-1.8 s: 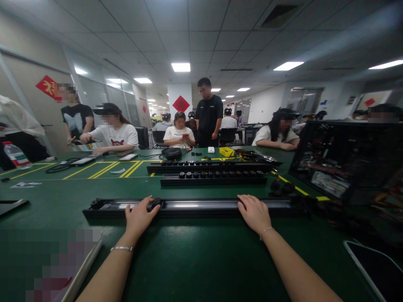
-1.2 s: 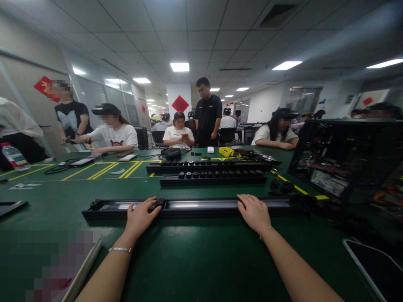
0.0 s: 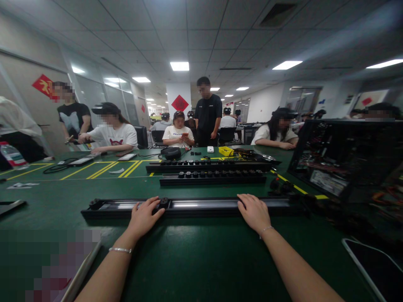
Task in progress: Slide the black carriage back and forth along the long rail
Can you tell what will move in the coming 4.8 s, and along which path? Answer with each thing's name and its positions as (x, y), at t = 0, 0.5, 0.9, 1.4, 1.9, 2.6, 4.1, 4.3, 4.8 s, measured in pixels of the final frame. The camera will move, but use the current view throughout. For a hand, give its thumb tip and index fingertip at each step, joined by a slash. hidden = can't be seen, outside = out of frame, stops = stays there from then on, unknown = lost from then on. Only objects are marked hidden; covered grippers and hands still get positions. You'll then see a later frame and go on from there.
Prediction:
small black rail carriage: (164, 203) (165, 203) (168, 203) (170, 203) (173, 203) (178, 203) (183, 202) (184, 203) (188, 203)
left hand: (162, 209)/(162, 203) (163, 210)/(162, 203) (166, 211)/(166, 203) (169, 211)/(167, 205) (169, 212)/(168, 204) (175, 219)/(175, 202) (180, 216)/(179, 203) (182, 217)/(181, 203) (183, 215)/(183, 202)

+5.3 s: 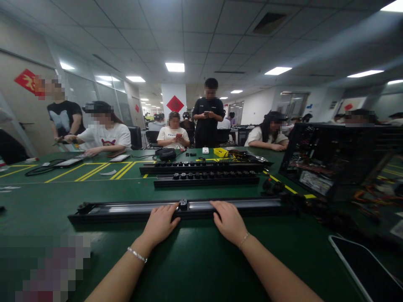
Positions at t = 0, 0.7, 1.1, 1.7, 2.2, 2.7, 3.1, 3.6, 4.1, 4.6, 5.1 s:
small black rail carriage: (183, 205) (186, 205) (188, 205) (190, 203) (191, 203) (196, 204) (197, 204) (198, 203) (202, 203) stops
right hand: (216, 213)/(210, 203) (198, 220)/(189, 208) (200, 219)/(191, 208) (202, 218)/(192, 208) (204, 217)/(194, 208) (208, 216)/(198, 208) (209, 216)/(200, 208) (211, 216)/(202, 208) (215, 217)/(206, 208) (217, 216)/(207, 209) (221, 217)/(209, 209)

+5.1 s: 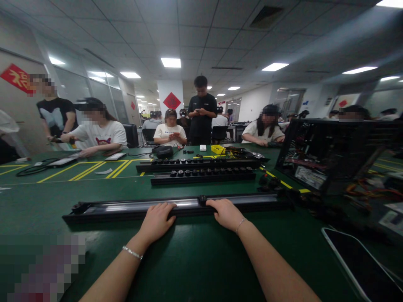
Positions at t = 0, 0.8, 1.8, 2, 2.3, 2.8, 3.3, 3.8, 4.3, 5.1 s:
small black rail carriage: (202, 200) (206, 199) (211, 199) (212, 199) (213, 199) (215, 199) (218, 198) (221, 198) stops
right hand: (218, 213)/(206, 205) (219, 212)/(209, 206) (223, 211)/(215, 205) (224, 210)/(216, 205) (224, 210)/(217, 206) (225, 210)/(219, 206) (226, 209)/(222, 206) (228, 207)/(225, 207) (221, 199)/(225, 198) (219, 199)/(220, 195)

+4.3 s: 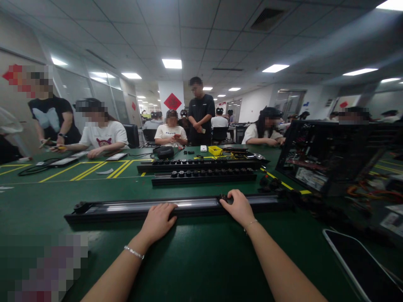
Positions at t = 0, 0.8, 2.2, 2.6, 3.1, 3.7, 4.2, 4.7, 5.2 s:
small black rail carriage: (223, 198) (223, 198) (224, 198) (224, 198) (226, 198) (228, 198) (229, 198) (232, 197) (234, 197)
right hand: (223, 200)/(226, 199) (220, 200)/(221, 196) (221, 199)/(222, 196) (220, 198)/(222, 197) (223, 198)/(224, 197) (225, 198)/(230, 195) (226, 198)/(230, 197) (229, 198)/(232, 196) (231, 198)/(234, 196)

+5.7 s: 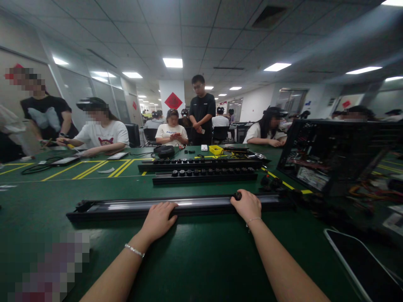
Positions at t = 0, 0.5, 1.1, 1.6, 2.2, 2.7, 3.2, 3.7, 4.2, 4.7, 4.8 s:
small black rail carriage: (237, 196) (240, 196) (242, 196) (246, 196) (248, 197) (249, 196) (251, 196) (252, 195) (254, 196) (256, 195) (257, 195)
right hand: (234, 197)/(237, 193) (236, 197)/(239, 195) (239, 197)/(242, 191) (243, 197)/(245, 193) (245, 197)/(248, 192) (247, 197)/(249, 191) (248, 197)/(251, 192) (250, 197)/(252, 191) (252, 196)/(255, 190) (253, 196)/(258, 191) (254, 196)/(259, 191)

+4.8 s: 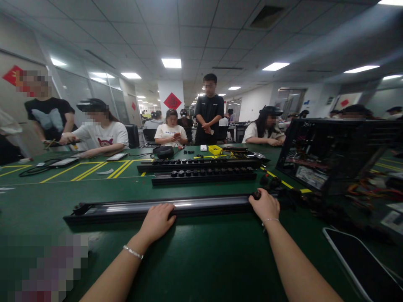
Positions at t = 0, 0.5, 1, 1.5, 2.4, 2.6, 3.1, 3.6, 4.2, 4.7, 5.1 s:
small black rail carriage: (256, 195) (259, 195) (260, 195) (263, 195) (265, 195) (267, 194) (268, 196) (271, 195) (271, 195) stops
right hand: (253, 196)/(258, 191) (255, 196)/(260, 191) (257, 196)/(261, 190) (259, 195)/(262, 191) (261, 195)/(266, 190) (263, 195)/(266, 191) (263, 195)/(270, 192) (266, 195)/(271, 191) (266, 195)/(272, 191) (267, 196)/(271, 193) (268, 195)/(274, 193)

